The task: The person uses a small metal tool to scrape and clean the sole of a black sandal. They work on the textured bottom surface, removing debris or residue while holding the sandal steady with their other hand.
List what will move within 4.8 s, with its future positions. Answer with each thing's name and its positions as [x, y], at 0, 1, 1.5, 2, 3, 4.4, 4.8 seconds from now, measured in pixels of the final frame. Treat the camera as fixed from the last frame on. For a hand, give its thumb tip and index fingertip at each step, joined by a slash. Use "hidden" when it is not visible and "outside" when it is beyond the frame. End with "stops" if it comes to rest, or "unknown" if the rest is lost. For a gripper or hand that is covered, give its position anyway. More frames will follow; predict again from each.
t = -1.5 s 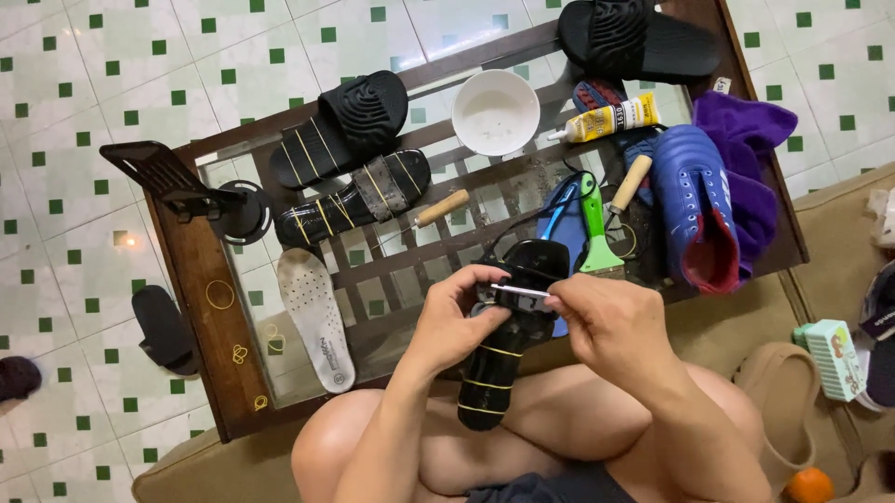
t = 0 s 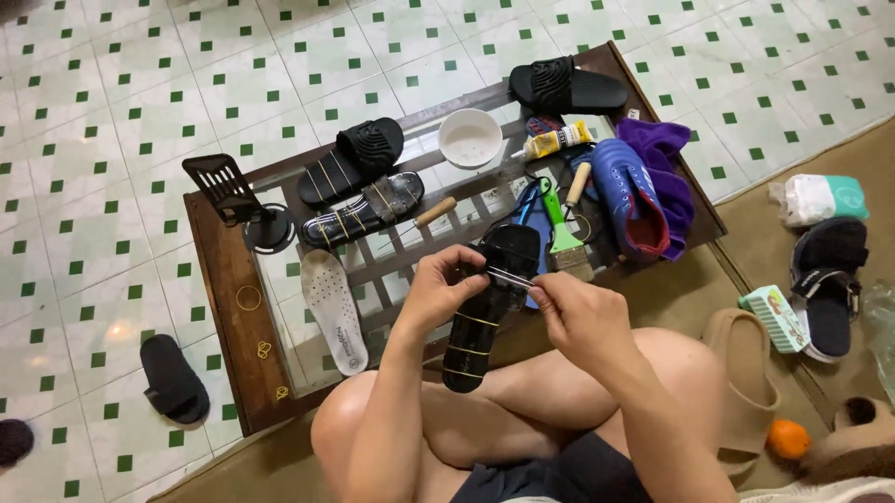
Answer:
glossy black sandal with yellow rubber bands: [488, 307] [483, 312] [477, 302] [474, 306] [476, 304] [469, 289] [470, 290]
metal tweezers: [513, 279] [510, 262] [518, 268] [506, 275] [512, 223] [508, 228] [530, 221]
black shoelace: [482, 251] [484, 252] [481, 250] [478, 255] [481, 245] [505, 238] [507, 234]
left hand: [486, 281]/[482, 266] [485, 285]/[485, 267] [476, 277]/[475, 258] [475, 279]/[473, 260] [473, 283]/[471, 264] [465, 268]/[468, 251] [463, 268]/[466, 251]
right hand: [535, 289]/[533, 289] [550, 266]/[548, 281] [541, 277]/[553, 282] [526, 281]/[538, 286] [536, 227]/[537, 233] [523, 228]/[523, 232] [535, 225]/[536, 222]

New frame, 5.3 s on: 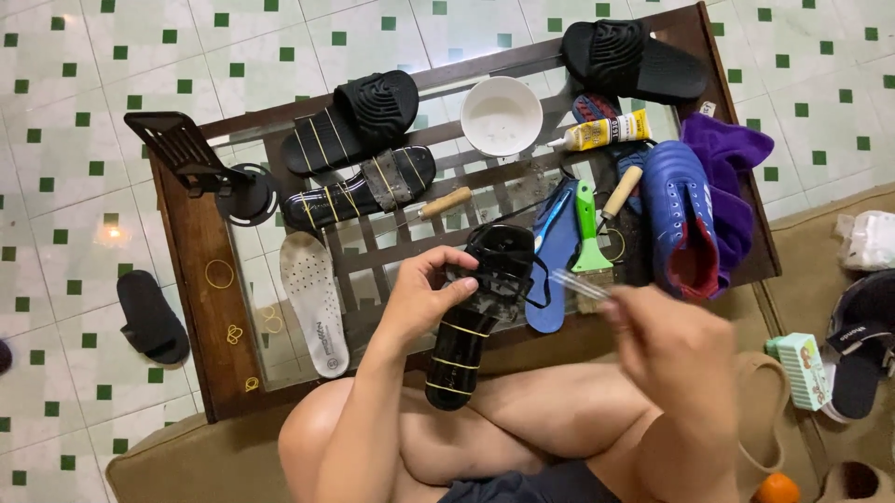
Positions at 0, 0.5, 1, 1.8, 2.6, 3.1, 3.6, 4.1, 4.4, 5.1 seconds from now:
glossy black sandal with yellow rubber bands: [477, 316] [471, 324] [473, 338] [477, 327] [480, 325] [479, 333] stops
metal tweezers: [580, 286] [502, 291] [429, 202] [516, 291] [512, 289] [528, 271] [531, 289] [516, 296] [518, 293] [537, 282]
black shoelace: [537, 279] [483, 261] [473, 252] [482, 258] [485, 249] [496, 259] [489, 257] [487, 255] [483, 255] [486, 264]
left hand: [469, 288]/[473, 270] [477, 298]/[480, 279] [478, 306]/[479, 291] [478, 300]/[480, 277] [478, 299]/[483, 280] [488, 306]/[493, 291] stops
right hand: [613, 303]/[614, 292] [530, 307]/[534, 295] [472, 174]/[477, 190] [539, 301]/[546, 304] [539, 288]/[551, 306] [559, 269]/[554, 283] [557, 297]/[566, 305] [543, 298]/[557, 314] [552, 287]/[560, 312] [566, 294]/[567, 296]

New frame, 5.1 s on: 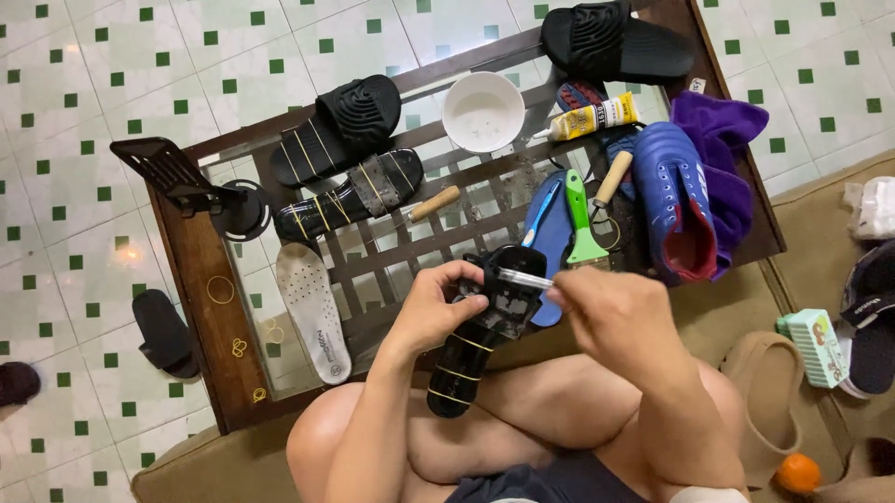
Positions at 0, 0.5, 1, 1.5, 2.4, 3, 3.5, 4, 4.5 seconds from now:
metal tweezers: [527, 279] [505, 295] [529, 263] [523, 293] [520, 287] [574, 220] [517, 283] stops
right hand: [557, 290]/[558, 291] [530, 296]/[547, 309] [549, 272]/[549, 277] [548, 300]/[566, 308] [550, 283]/[556, 303] [600, 242]/[600, 243] [538, 288]/[561, 300] stops

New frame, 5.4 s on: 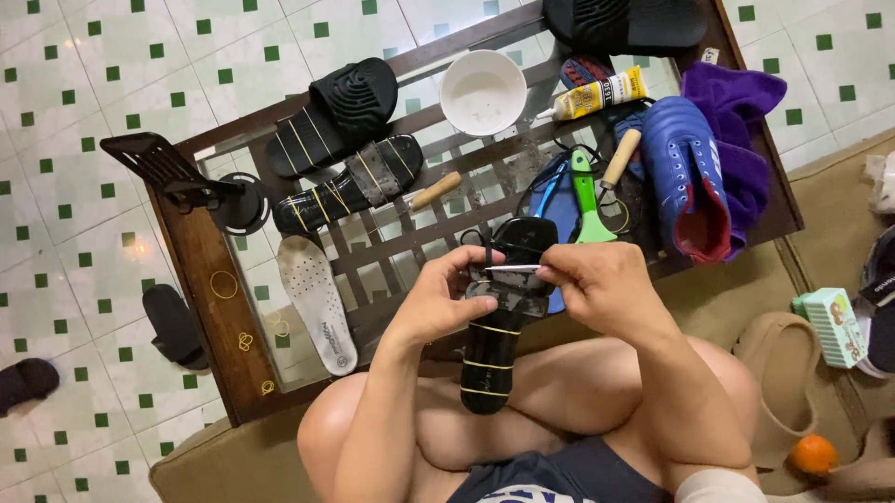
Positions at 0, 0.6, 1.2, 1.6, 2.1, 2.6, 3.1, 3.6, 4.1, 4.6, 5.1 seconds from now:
glossy black sandal with yellow rubber bands: [505, 313] [500, 310] [503, 307] [504, 307] [508, 312] [506, 303] [510, 299] [510, 304] [510, 299] [511, 299] [505, 292]
metal tweezers: [513, 268] [507, 282] [509, 300] [511, 287] [504, 278] [503, 278] [497, 281] [503, 281] [503, 300] [509, 303] [526, 310]
black shoelace: [487, 249] [479, 255] [475, 258] [475, 256] [479, 252] [476, 250] [470, 250] [473, 255] [469, 257] stops
left hand: [494, 304]/[498, 257] [489, 301]/[489, 254] [469, 291]/[489, 251] [474, 287]/[490, 252] [477, 290]/[498, 259] [491, 292]/[495, 253] [495, 290]/[495, 251] [492, 288]/[492, 249] [491, 288]/[489, 246] [491, 295]/[489, 247] [485, 289]/[481, 242]
right hand: [539, 265]/[570, 288] [535, 275]/[561, 301] [541, 286]/[552, 309] [549, 279]/[550, 301] [536, 277]/[549, 298] [537, 281]/[552, 301] [522, 283]/[543, 308] [527, 280]/[550, 307] [528, 295]/[557, 318] [544, 296]/[546, 315] [575, 306]/[573, 328]

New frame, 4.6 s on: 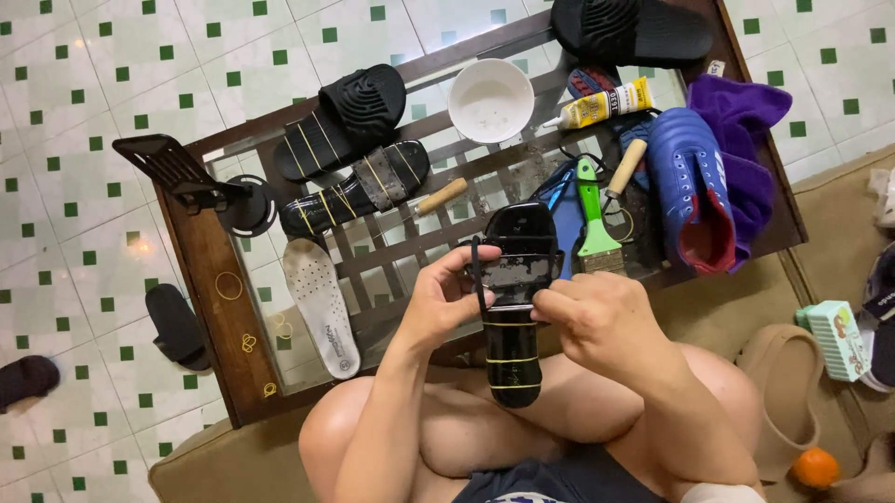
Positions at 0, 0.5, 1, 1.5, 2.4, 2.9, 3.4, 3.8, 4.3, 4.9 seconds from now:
glossy black sandal with yellow rubber bands: [516, 303] [510, 296] [500, 266] [496, 264] [498, 265] [500, 292] [502, 302] [502, 300] [484, 264] [462, 252]
metal tweezers: [515, 307] [532, 314] [507, 273] [536, 245] [532, 247] [522, 279] [499, 297] [492, 294] [492, 278] [507, 266]
black shoelace: [475, 263] [469, 260] [446, 253] [443, 254] [443, 253] [455, 259] [462, 252] [465, 254] [437, 261] [423, 280]
left hand: [497, 299]/[494, 251] [491, 293]/[486, 246] [480, 277]/[458, 232] [476, 276]/[452, 230] [479, 280]/[454, 229] [478, 296]/[471, 245] [477, 309]/[486, 254] [474, 307]/[486, 255] [464, 288]/[451, 246] [452, 288]/[440, 258]
right hand: [551, 301]/[552, 320] [581, 311]/[579, 333] [531, 284]/[537, 284] [554, 262]/[561, 262] [555, 262]/[555, 264] [554, 283]/[551, 282] [518, 289]/[513, 279] [511, 286]/[509, 276] [515, 297]/[520, 300] [524, 281]/[519, 277]

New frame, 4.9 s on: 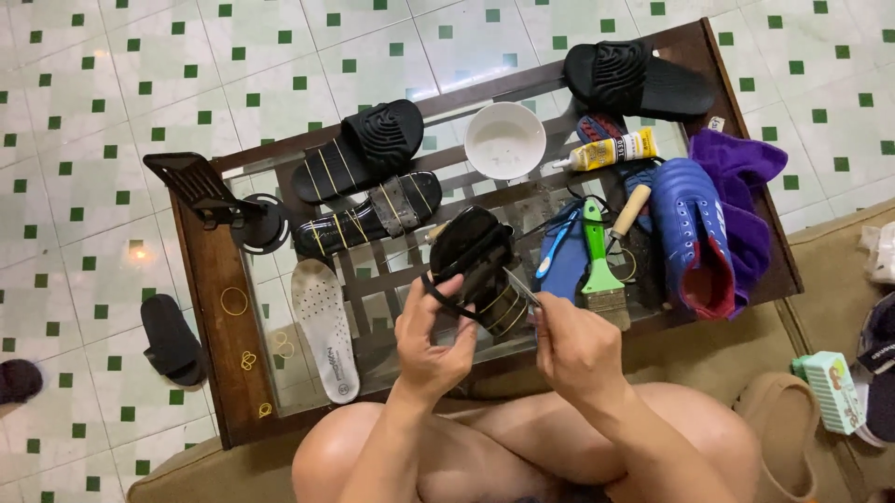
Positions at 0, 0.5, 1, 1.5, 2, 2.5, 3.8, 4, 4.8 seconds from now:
glossy black sandal with yellow rubber bands: [480, 271] [478, 273] [501, 308] [498, 336] [497, 340] [492, 335] [495, 327] [494, 332] [491, 325]
metal tweezers: [522, 288] [505, 286] [522, 306] [513, 315] [509, 321] [496, 319] [510, 318] [512, 315] [495, 309]
black shoelace: [441, 296] [439, 290] [454, 288] [474, 285] [479, 287] [472, 286] [465, 287] [474, 288] [464, 280]
left hand: [467, 306]/[459, 276] [460, 306]/[455, 272] [482, 320]/[470, 267] [479, 330]/[491, 284] [477, 336]/[495, 292] [475, 329]/[487, 287] [482, 329]/[483, 282] [480, 332]/[488, 289] [478, 319]/[479, 274]
right hand: [537, 304]/[532, 299] [527, 307]/[522, 301] [545, 316]/[549, 316] [538, 315]/[559, 325] [534, 324]/[550, 329] [533, 320]/[534, 325] [535, 325]/[543, 324] [536, 325]/[551, 328] [540, 321]/[530, 311]

